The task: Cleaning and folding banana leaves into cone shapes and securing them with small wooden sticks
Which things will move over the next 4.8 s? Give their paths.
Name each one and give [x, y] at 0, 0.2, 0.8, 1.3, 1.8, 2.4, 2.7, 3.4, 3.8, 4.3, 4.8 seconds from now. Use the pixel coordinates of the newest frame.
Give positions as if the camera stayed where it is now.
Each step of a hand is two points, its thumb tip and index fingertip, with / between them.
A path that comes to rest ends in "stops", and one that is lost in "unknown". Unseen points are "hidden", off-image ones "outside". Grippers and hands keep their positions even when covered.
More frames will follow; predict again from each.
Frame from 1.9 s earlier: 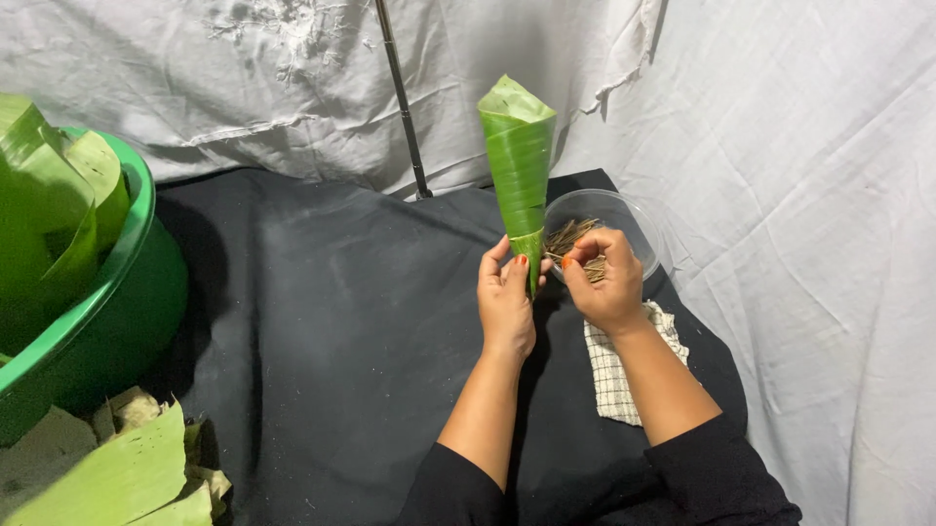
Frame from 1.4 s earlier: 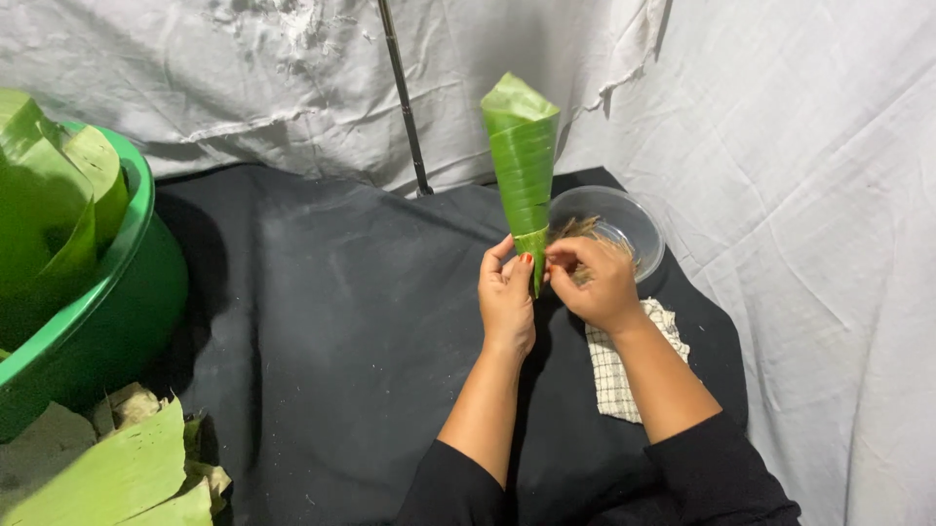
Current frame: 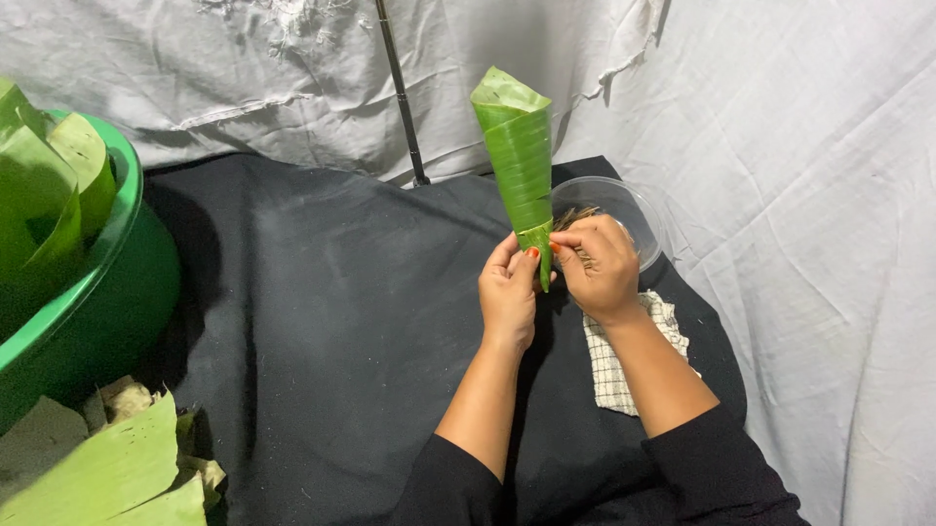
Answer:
rolled banana leaf cone: [519, 164] [514, 160] [536, 155] [523, 147] [525, 155] [531, 151] [532, 158] [549, 159] stops
left hand: [533, 251]/[521, 231] [528, 250]/[517, 229] [533, 246]/[525, 227] [531, 246]/[511, 221] [529, 247]/[509, 218] [530, 246]/[510, 217] [522, 249]/[504, 219] [521, 246]/[527, 231] [523, 246]/[529, 229] [532, 244]/[523, 228] [535, 248]/[528, 235]
right hand: [553, 237]/[553, 238] [554, 236]/[554, 237] [552, 242]/[553, 243] [572, 234]/[564, 234] [572, 236]/[562, 237] [560, 238]/[552, 240] [573, 232]/[566, 237] [570, 231]/[563, 234] [570, 231]/[561, 235] [568, 235]/[560, 238] [565, 238]/[557, 241]

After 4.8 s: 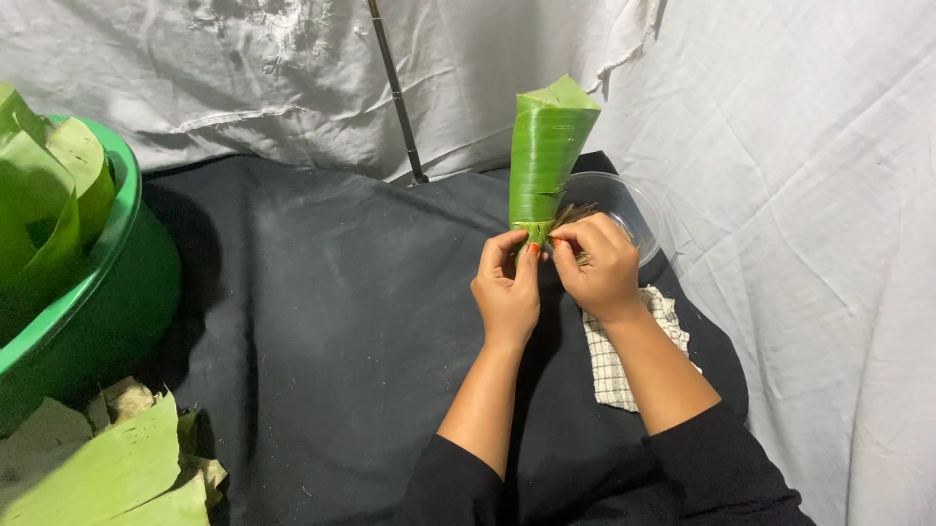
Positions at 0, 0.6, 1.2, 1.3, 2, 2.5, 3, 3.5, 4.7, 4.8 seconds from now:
rolled banana leaf cone: [544, 159] [544, 155] [552, 154] [555, 153] [552, 143] [552, 136] [551, 145] [561, 144] [570, 155] [570, 161]
left hand: [533, 245]/[525, 233] [523, 244]/[520, 229] [527, 245]/[525, 233] [526, 245]/[525, 233] [528, 243]/[512, 227] [528, 244]/[517, 245] [529, 244]/[505, 232] [528, 244]/[513, 222] [521, 243]/[509, 219] [521, 244]/[505, 215]
right hand: [562, 235]/[554, 238] [564, 234]/[553, 235] [551, 234]/[549, 236] [552, 233]/[551, 237] [567, 226]/[570, 230] [561, 233]/[559, 237] [557, 238]/[550, 242] [559, 236]/[548, 238] [574, 221]/[563, 225] [573, 221]/[563, 226]

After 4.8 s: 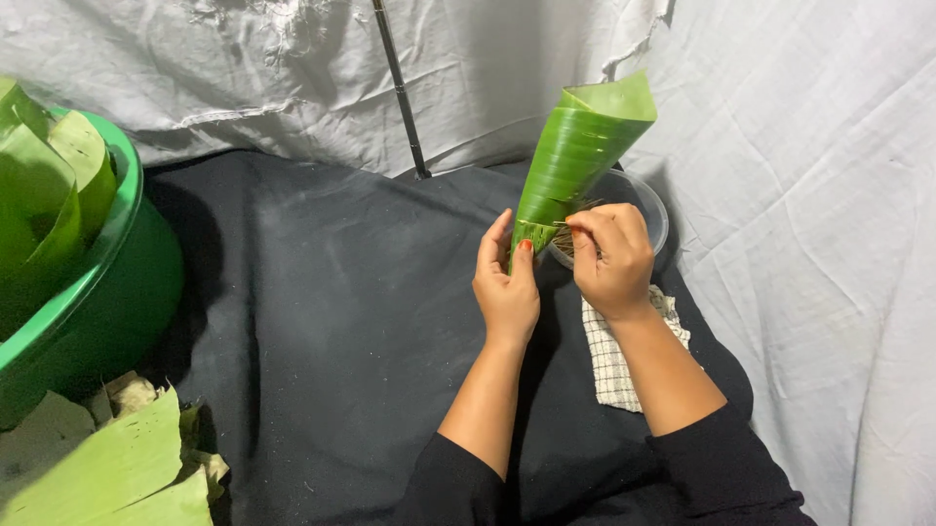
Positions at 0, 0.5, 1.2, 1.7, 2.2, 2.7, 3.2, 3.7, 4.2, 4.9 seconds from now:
rolled banana leaf cone: [575, 158] [552, 148] [572, 151] [574, 151] [578, 149] [575, 144] [602, 151] [616, 169] [641, 207] [413, 244]
small wooden stick: [562, 222] [539, 235] [544, 236] [545, 236] [542, 236] [550, 231] hidden hidden hidden hidden
left hand: [525, 243]/[509, 212] [511, 237]/[502, 216] [521, 241]/[512, 218] [525, 241]/[514, 224] [526, 241]/[518, 225] [532, 242]/[526, 221] [562, 258]/[548, 226] [546, 242]/[584, 255] [535, 252]/[564, 275] [347, 343]/[385, 346]
right hand: [578, 219]/[568, 224] [558, 235]/[548, 240] [557, 231]/[548, 237] [557, 232]/[551, 238] [550, 237]/[549, 242] [557, 233]/[564, 222] [597, 209]/[623, 177] [604, 244]/[652, 168] [746, 215]/[662, 174] [473, 226]/[377, 205]

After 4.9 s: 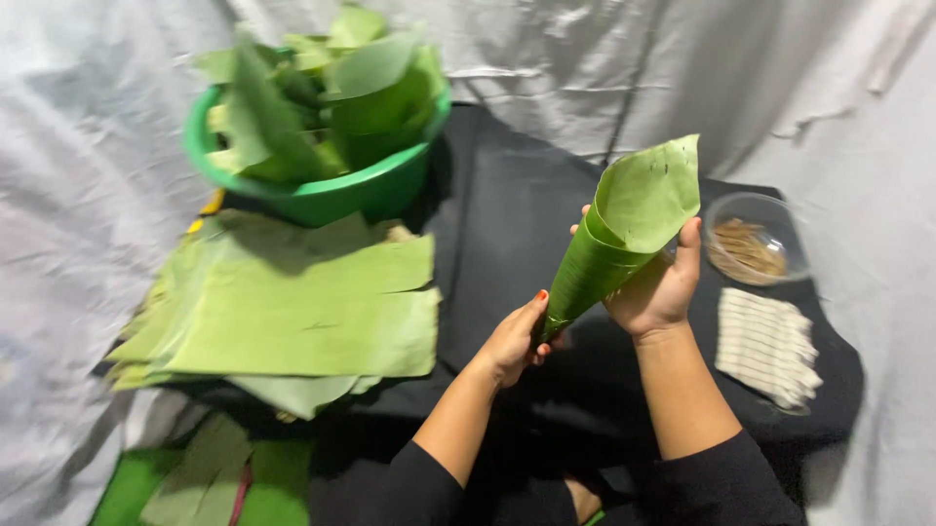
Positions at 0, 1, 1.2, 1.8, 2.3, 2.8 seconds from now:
rolled banana leaf cone: [617, 234] [395, 108] [382, 122] [334, 129] [339, 157] [339, 157]
left hand: [542, 290]/[559, 306] [322, 161]/[336, 167] [324, 152]/[339, 184] [307, 121]/[316, 99] [251, 131]/[272, 123] [295, 202]/[285, 193]
right hand: [701, 219]/[622, 194] [438, 80]/[400, 67] [411, 96]/[401, 81] [314, 112]/[331, 73] [417, 138]/[418, 114] [437, 185]/[485, 177]

